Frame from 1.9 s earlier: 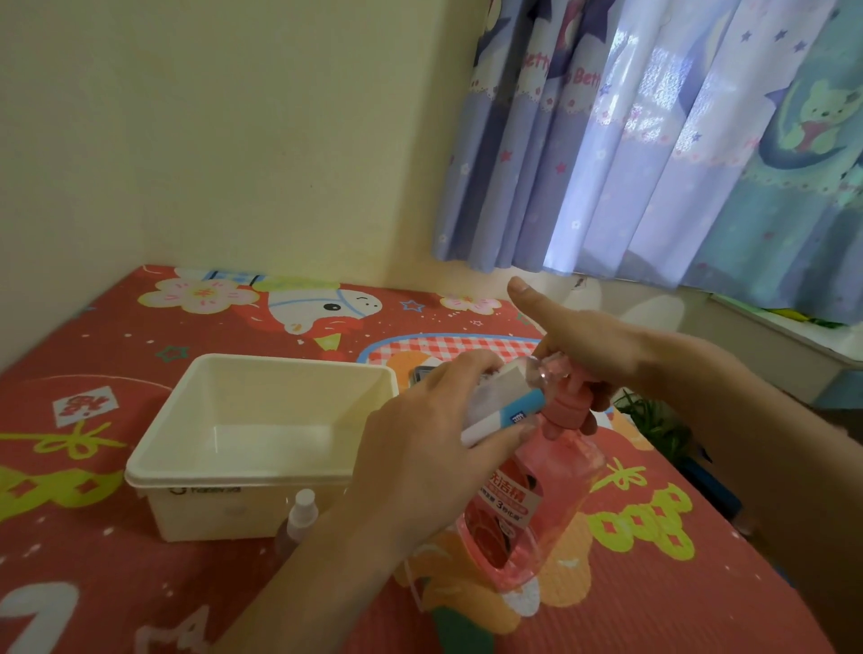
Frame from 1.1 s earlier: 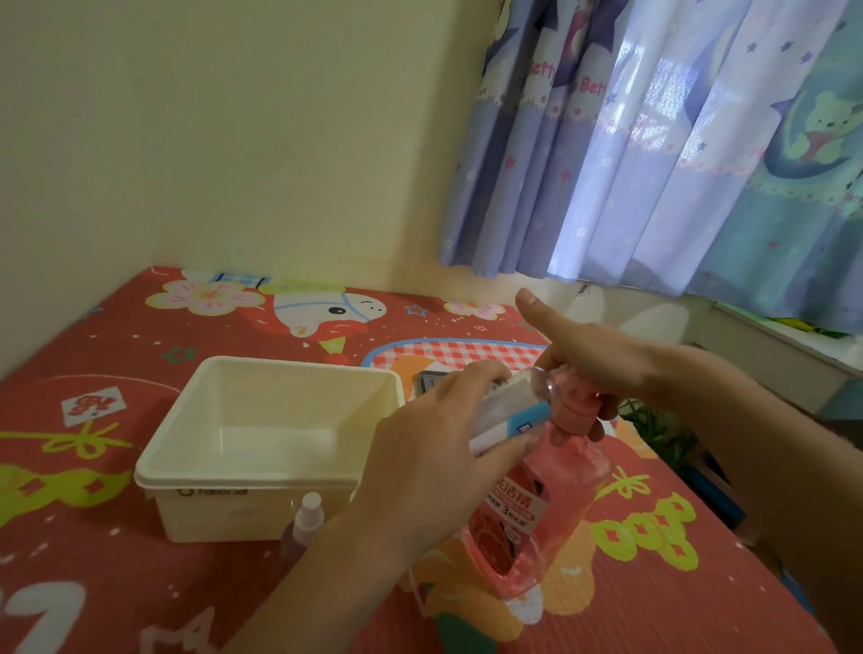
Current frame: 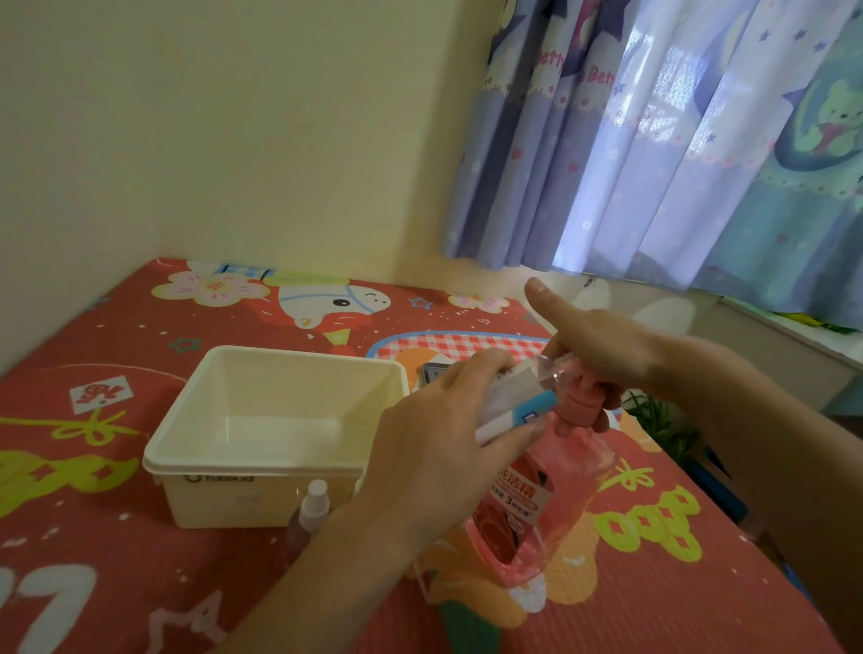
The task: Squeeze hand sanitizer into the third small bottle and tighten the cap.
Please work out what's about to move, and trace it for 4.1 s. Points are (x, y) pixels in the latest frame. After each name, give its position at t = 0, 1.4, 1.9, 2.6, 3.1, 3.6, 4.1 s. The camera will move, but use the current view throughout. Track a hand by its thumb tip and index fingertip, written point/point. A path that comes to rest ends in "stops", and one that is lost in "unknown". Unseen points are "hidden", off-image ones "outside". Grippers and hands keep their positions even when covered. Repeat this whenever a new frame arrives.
right hand: (525, 273)/(538, 371) (522, 277)/(535, 366) (524, 272)/(529, 365) (524, 268)/(533, 376) (533, 265)/(537, 375) (525, 271)/(534, 371) (523, 277)/(524, 357)

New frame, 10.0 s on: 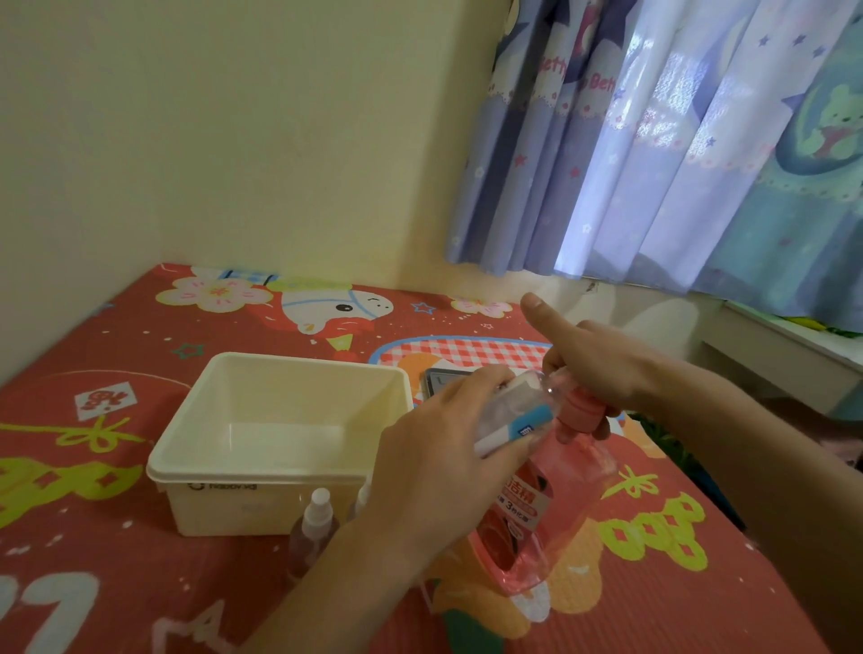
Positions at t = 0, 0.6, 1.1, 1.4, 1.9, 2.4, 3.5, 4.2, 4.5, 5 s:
left hand: (546, 432)/(518, 377) (551, 427)/(524, 372) (552, 431)/(522, 378) (550, 434)/(523, 384) (552, 436)/(522, 389) stops

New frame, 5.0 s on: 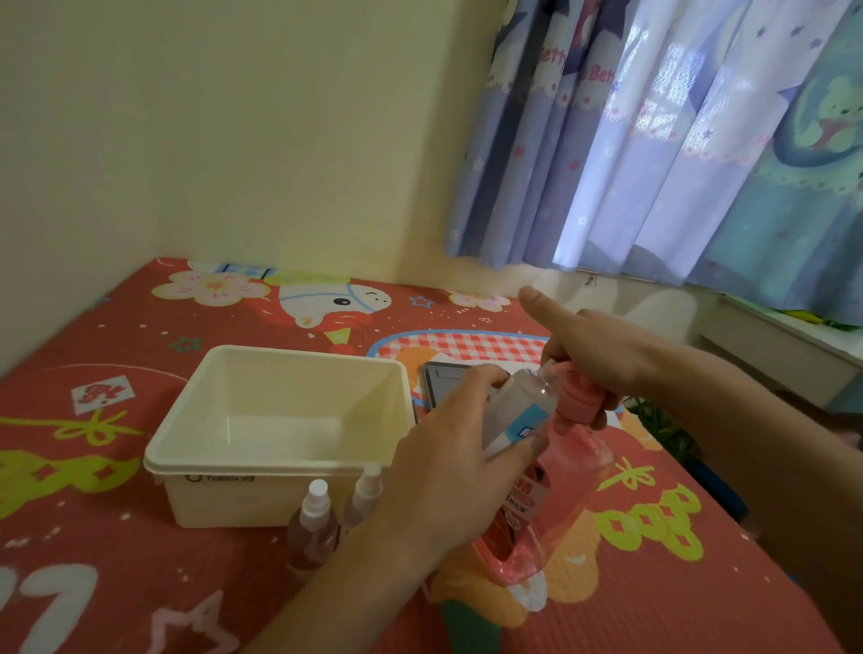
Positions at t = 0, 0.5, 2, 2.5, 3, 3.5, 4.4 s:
small clear bottle with blue label: (514, 415) (516, 412) (516, 413) (513, 411) (467, 366) (416, 356) (299, 333)
large pink pump bottle: (545, 490) (545, 489) (548, 490) (551, 485) (572, 458) (555, 462) (555, 462)
left hand: (553, 434)/(520, 385) (556, 434)/(520, 385) (563, 429)/(521, 379) (562, 422)/(526, 378) (501, 376)/(478, 340) (458, 357)/(434, 316) (339, 335)/(316, 294)
right hand: (520, 280)/(548, 370) (519, 277)/(555, 365) (572, 283)/(551, 371) (560, 405)/(569, 381) (594, 390)/(599, 353) (533, 353)/(524, 346) (412, 478)/(422, 491)

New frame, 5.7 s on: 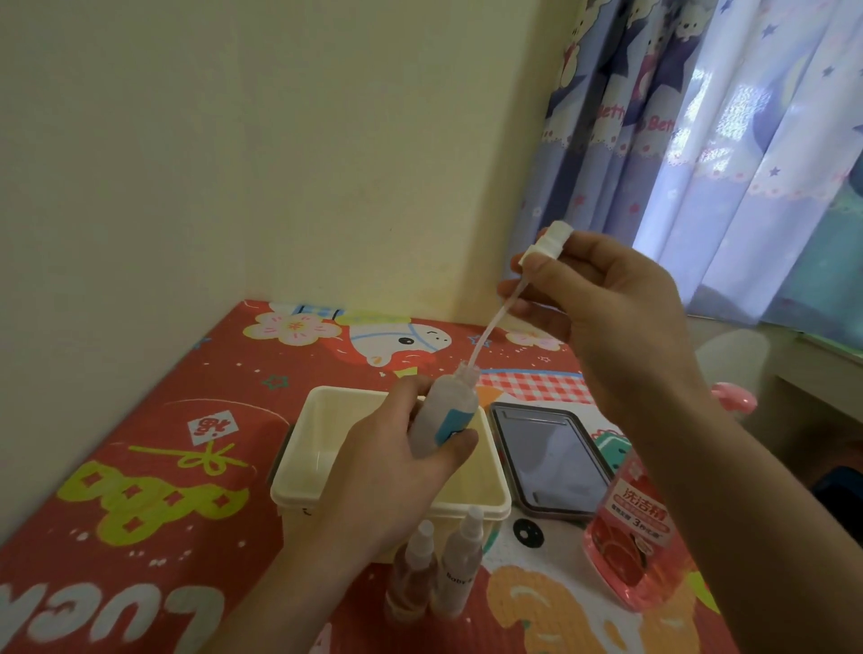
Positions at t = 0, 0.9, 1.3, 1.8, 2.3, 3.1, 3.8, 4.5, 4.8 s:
small clear bottle with blue label: (442, 417) (445, 419) (447, 418) (447, 422) (447, 420) (443, 417) (401, 403) (366, 419) (342, 455)
white spray cap with tube: (545, 248) (485, 359) (478, 365) (485, 366) (488, 363) (484, 367) (405, 317) (360, 353) (336, 402)
left hand: (476, 428)/(450, 385) (481, 430)/(457, 390) (480, 429)/(455, 382) (482, 434)/(459, 387) (481, 436)/(458, 386) (475, 429)/(455, 382) (419, 367)/(420, 376) (280, 375)/(287, 393) (300, 417)/(290, 435)
right hand: (533, 253)/(535, 244) (463, 379)/(464, 367) (440, 325)/(455, 338) (459, 380)/(466, 377) (449, 370)/(473, 376) (462, 378)/(457, 373) (431, 375)/(429, 344) (347, 404)/(373, 411) (329, 449)/(353, 448)

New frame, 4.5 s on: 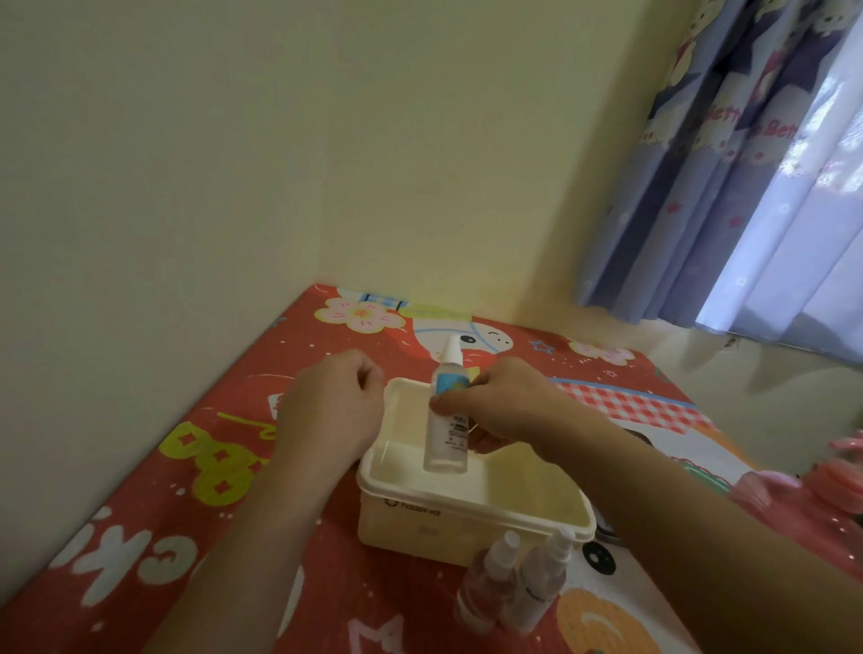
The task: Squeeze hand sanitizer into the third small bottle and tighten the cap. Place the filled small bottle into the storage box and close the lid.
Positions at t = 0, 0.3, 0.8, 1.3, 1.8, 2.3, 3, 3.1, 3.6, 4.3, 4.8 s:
small clear bottle with blue label: (449, 418) (419, 450) (398, 469) (392, 459) (396, 465) (396, 465) (396, 465) (396, 465) hidden hidden hidden
white spray cap with tube: (452, 351) (419, 396) (394, 431) (396, 435) (401, 438) (405, 441) (405, 441) (405, 441) hidden hidden hidden
small plain clear spray bottle: (487, 587) (487, 587) (487, 587) (487, 587) (487, 587) (487, 587) (489, 583) (491, 585) (491, 442) (438, 448) hidden
small spray bottle with white label: (538, 585) (538, 585) (538, 585) (538, 585) (538, 585) (538, 585) (536, 579) (542, 582) (555, 464) (472, 453) (459, 466)
left hand: (371, 364)/(375, 382) (381, 407)/(370, 423) (378, 406)/(368, 420) (375, 405)/(368, 419) (368, 366)/(373, 376) (474, 564)/(452, 542) (512, 624)/(492, 557) (513, 627)/(495, 553) (518, 461)/(502, 434) (452, 434)/(426, 444) (430, 466)/(422, 464)
right hand: (433, 400)/(456, 411) (407, 442)/(431, 444) (390, 477)/(400, 479) (387, 470)/(400, 472) (442, 388)/(437, 401) (580, 469)/(573, 459) (514, 616)/(531, 564) (518, 620)/(531, 567) (548, 472)/(541, 487) (464, 455)/(477, 470) (472, 485)/(478, 488)

